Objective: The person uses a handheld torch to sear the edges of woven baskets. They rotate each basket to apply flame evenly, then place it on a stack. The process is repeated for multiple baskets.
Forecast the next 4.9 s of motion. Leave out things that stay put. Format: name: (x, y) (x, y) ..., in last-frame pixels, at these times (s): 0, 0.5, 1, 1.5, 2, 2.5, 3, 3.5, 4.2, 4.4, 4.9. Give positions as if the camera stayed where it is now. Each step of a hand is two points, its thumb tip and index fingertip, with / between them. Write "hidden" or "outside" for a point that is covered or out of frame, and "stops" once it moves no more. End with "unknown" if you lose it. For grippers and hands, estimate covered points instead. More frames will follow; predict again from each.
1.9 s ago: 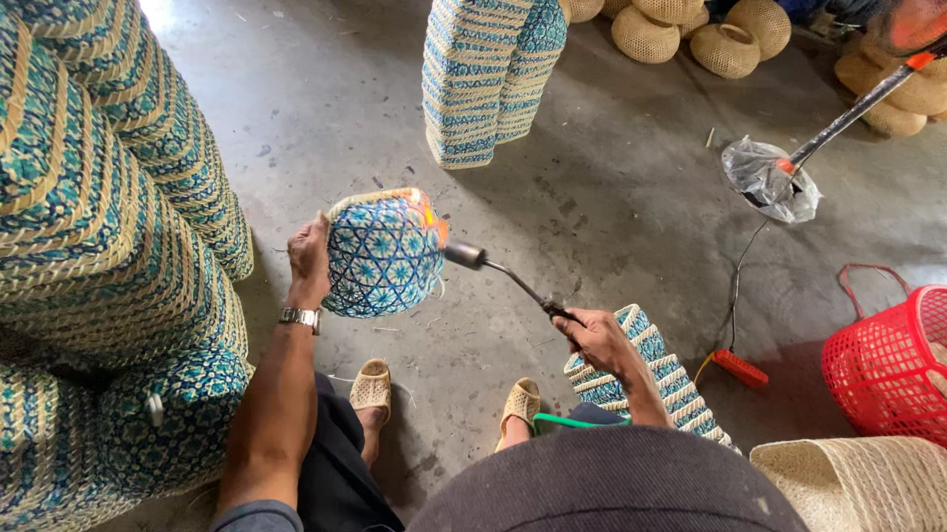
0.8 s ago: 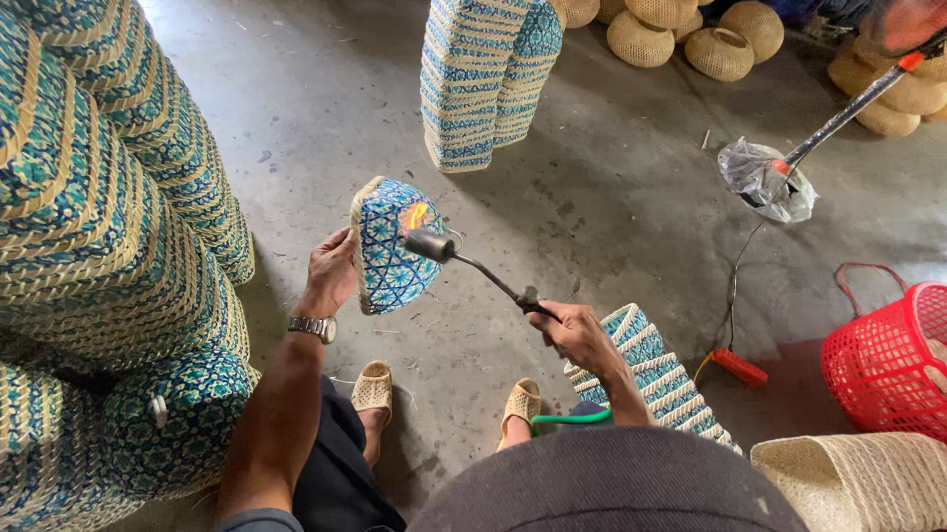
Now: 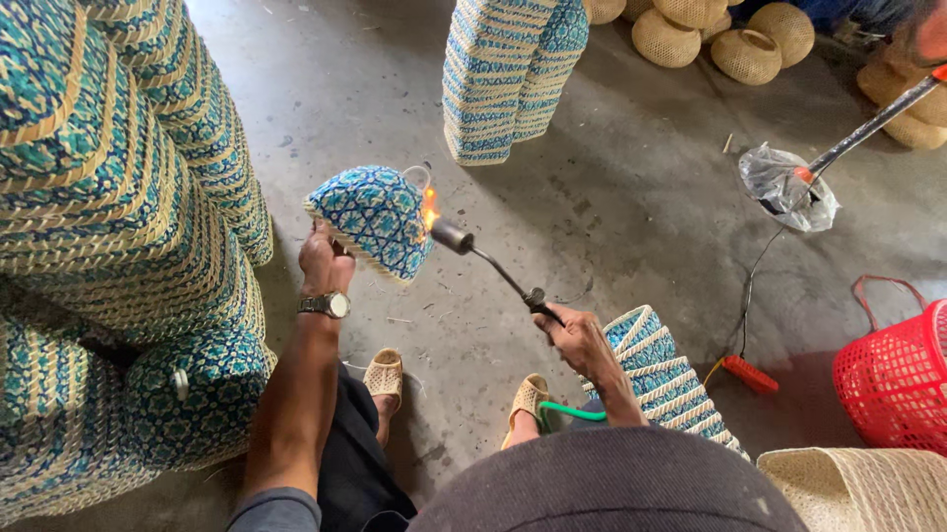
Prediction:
handheld gas torch: (506, 275) (513, 292) (537, 287) (545, 273) (550, 288) (517, 281) (529, 264) (565, 249) (548, 256) (584, 267) (594, 259)
blue patterned woven basket: (371, 220) (374, 224) (379, 219) (397, 262) (406, 255) (398, 236) (379, 199) (423, 220) (477, 265) (463, 270) (501, 290)
left hand: (319, 221)/(325, 215) (305, 223)/(316, 213) (299, 214)/(309, 208) (354, 221)/(362, 217) (359, 220)/(365, 212) (379, 229)/(381, 222) (406, 273)/(416, 262) (427, 308)/(438, 297) (476, 348)/(484, 340) (485, 343)/(491, 342) (537, 361)/(544, 349)
right hand: (538, 318)/(539, 320) (547, 327)/(546, 340) (578, 329)/(574, 346) (584, 313)/(580, 329) (584, 318)/(587, 338) (561, 321)/(557, 323) (566, 305)/(571, 300) (594, 291)/(601, 289) (582, 305)/(586, 298) (579, 312)/(597, 328) (561, 328)/(572, 331)

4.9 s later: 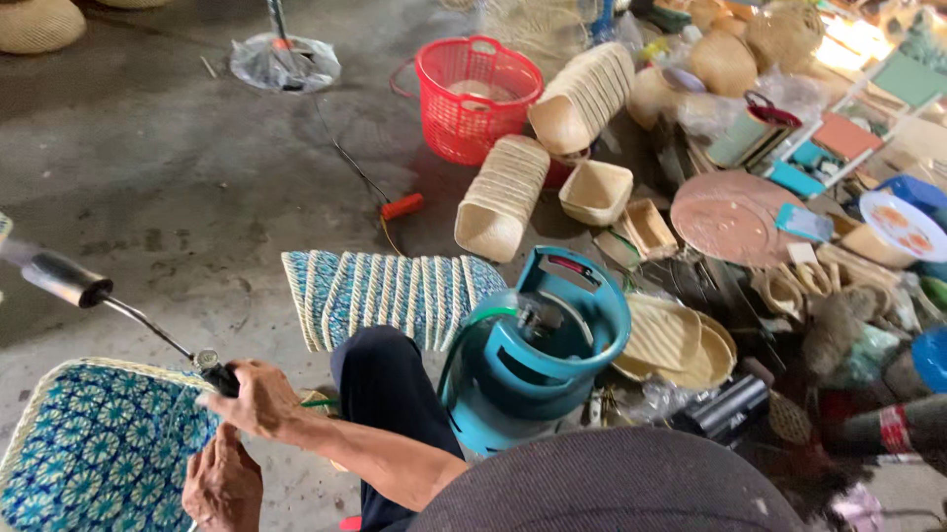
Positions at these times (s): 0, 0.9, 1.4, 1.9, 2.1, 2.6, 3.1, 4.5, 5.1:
handheld gas torch: (148, 325) (131, 384) (92, 407) (111, 474) (102, 487) (110, 518) outside (148, 442) (166, 512)
blue patterned woven basket: (104, 451) (201, 508) (66, 507) outside (55, 500) (59, 505) (69, 510) outside outside
left hand: (236, 438)/(228, 424) (237, 421)/(222, 406) (219, 430)/(196, 422) outside outside outside outside outside outside
right hand: (200, 403)/(225, 385) (217, 421)/(229, 396) (195, 420)/(194, 405) (215, 458)/(209, 442) (192, 486)/(192, 467) (193, 497)/(193, 482) (170, 518)/(170, 502) (225, 436)/(236, 415) (243, 478)/(242, 463)

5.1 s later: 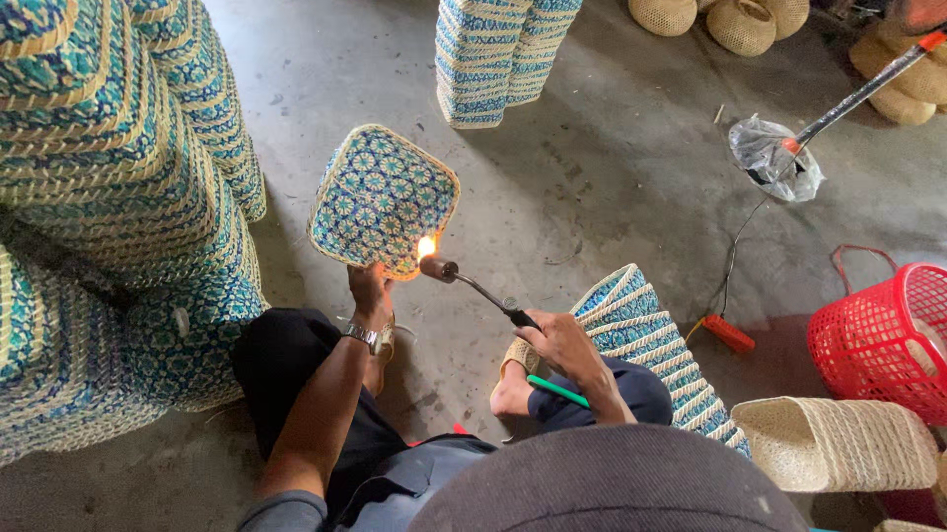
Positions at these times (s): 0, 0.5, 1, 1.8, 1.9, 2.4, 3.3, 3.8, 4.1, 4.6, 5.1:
handheld gas torch: (481, 291) (528, 227) (560, 204) (445, 284) (462, 264) (451, 298) (473, 284) (475, 261) (505, 275) (507, 267) (509, 249)
blue patterned woven basket: (383, 202) (418, 246) (470, 274) (418, 242) (414, 241) (369, 221) (356, 201) (393, 217) (373, 199) (370, 207) (383, 231)
left hand: (381, 265)/(365, 247) (440, 306)/(437, 303) (407, 300)/(392, 280) (388, 290)/(372, 267) (384, 292)/(364, 269) (371, 290)/(365, 287) (345, 263)/(328, 250) (366, 268)/(354, 254) (339, 247)/(331, 234) (316, 212)/(316, 214) (333, 204)/(320, 207)
right hand: (523, 324)/(526, 316) (493, 288)/(507, 298) (545, 272)/(557, 277) (478, 319)/(492, 320) (481, 313)/(495, 314) (492, 329)/(498, 326) (505, 327)/(515, 327) (500, 305)/(512, 304) (528, 325)/(538, 327) (538, 320)/(539, 332) (533, 299)/(536, 316)

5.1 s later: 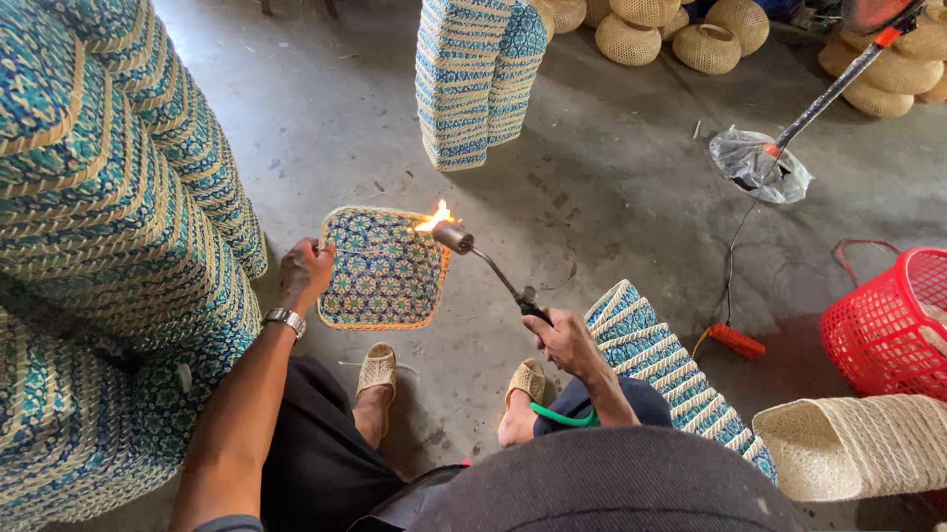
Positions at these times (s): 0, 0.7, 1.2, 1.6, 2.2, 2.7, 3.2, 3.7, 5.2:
handheld gas torch: (499, 273) (509, 288) (497, 290) (479, 281) (513, 264) (505, 277) (500, 295) (514, 257) (506, 246)
blue patterned woven basket: (382, 267) (367, 264) (366, 260) (374, 261) (351, 257) (340, 221) (347, 224) (356, 234) (332, 226)
left hand: (332, 247)/(320, 251) (360, 221)/(361, 202) (370, 245)/(344, 208) (341, 257)/(349, 245) (274, 248)/(286, 263) (274, 247)/(301, 235) (284, 250)/(302, 246) (288, 226)/(295, 246) (273, 245)/(282, 245)
right hand: (526, 319)/(531, 336) (552, 332)/(551, 349) (537, 329)/(539, 344) (527, 316)/(533, 335) (557, 298)/(564, 322) (550, 313)/(555, 334) (539, 327)/(542, 345) (558, 298)/(564, 322) (553, 285)/(550, 294)

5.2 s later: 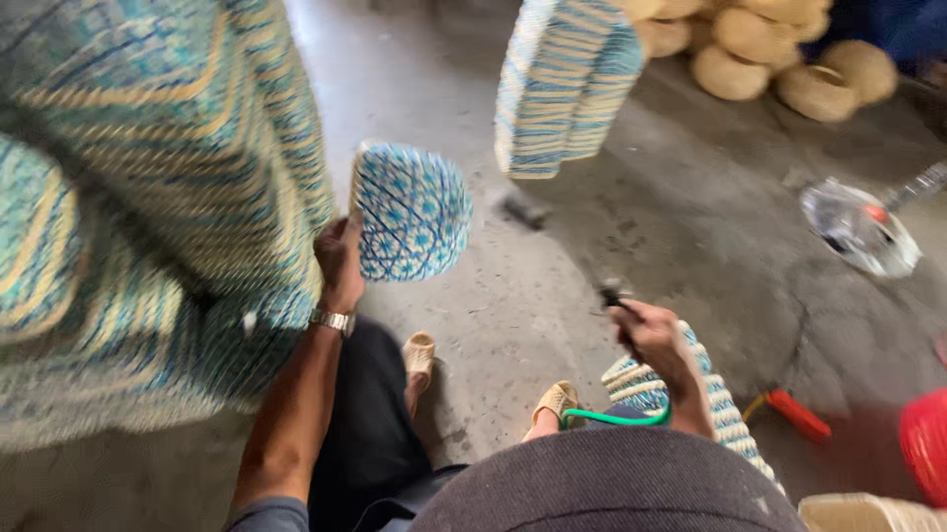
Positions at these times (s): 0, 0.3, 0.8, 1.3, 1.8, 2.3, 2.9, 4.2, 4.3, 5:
handheld gas torch: (574, 262) (621, 240) (583, 241) (577, 241) (561, 247) (575, 256) (571, 257) (688, 218) (687, 222) (676, 228)
blue patterned woven basket: (410, 211) (285, 236) (265, 311) (267, 318) (261, 326) (263, 322) (264, 311) hidden hidden hidden
blue patterned woven basket: hidden hidden hidden hidden hidden hidden hidden (671, 323) (669, 325) (623, 314)
blue patterned woven basket: (673, 355) (673, 355) (673, 355) (673, 355) (673, 355) (673, 355) (673, 355) (673, 355) (673, 355) (639, 337)
left hand: (355, 218)/(362, 220) (205, 297)/(205, 272) (230, 353)/(218, 353) (189, 319)/(175, 329) (291, 290)/(257, 273) (244, 287)/(238, 283) (271, 314)/(226, 277) (650, 344)/(643, 308) (658, 345)/(646, 305) (613, 338)/(611, 333)
right hand: (615, 310)/(609, 318) (638, 299)/(633, 309) (611, 297)/(608, 313) (606, 302)/(607, 321) (593, 307)/(596, 325) (601, 311)/(601, 329) (598, 310)/(596, 325) (676, 272)/(667, 287) (674, 279)/(667, 293) (663, 281)/(664, 290)

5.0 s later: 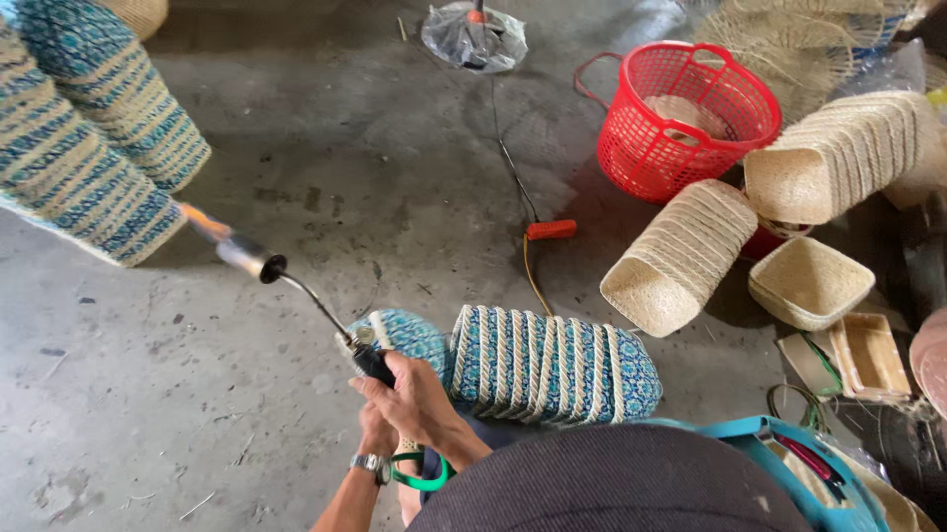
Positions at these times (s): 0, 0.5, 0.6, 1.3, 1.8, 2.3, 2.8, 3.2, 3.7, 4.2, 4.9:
handheld gas torch: (314, 300) (290, 378) (264, 412) (272, 498) (292, 469) (287, 463) (289, 468) (270, 518) outside outside outside
blue patterned woven basket: (388, 347) outside outside outside outside outside outside outside outside outside outside
blue patterned woven basket: (420, 352) outside outside outside outside outside outside hidden hidden hidden hidden
left hand: (400, 380)/(396, 371) (246, 510)/(261, 508) outside/(258, 531) outside outside outside outside outside outside outside outside
right hand: (356, 382)/(373, 373) (317, 455)/(352, 436) (295, 502)/(336, 470) outside/(342, 516) outside/(354, 506) outside/(350, 502) (316, 529)/(348, 497) outside/(363, 528) outside outside outside

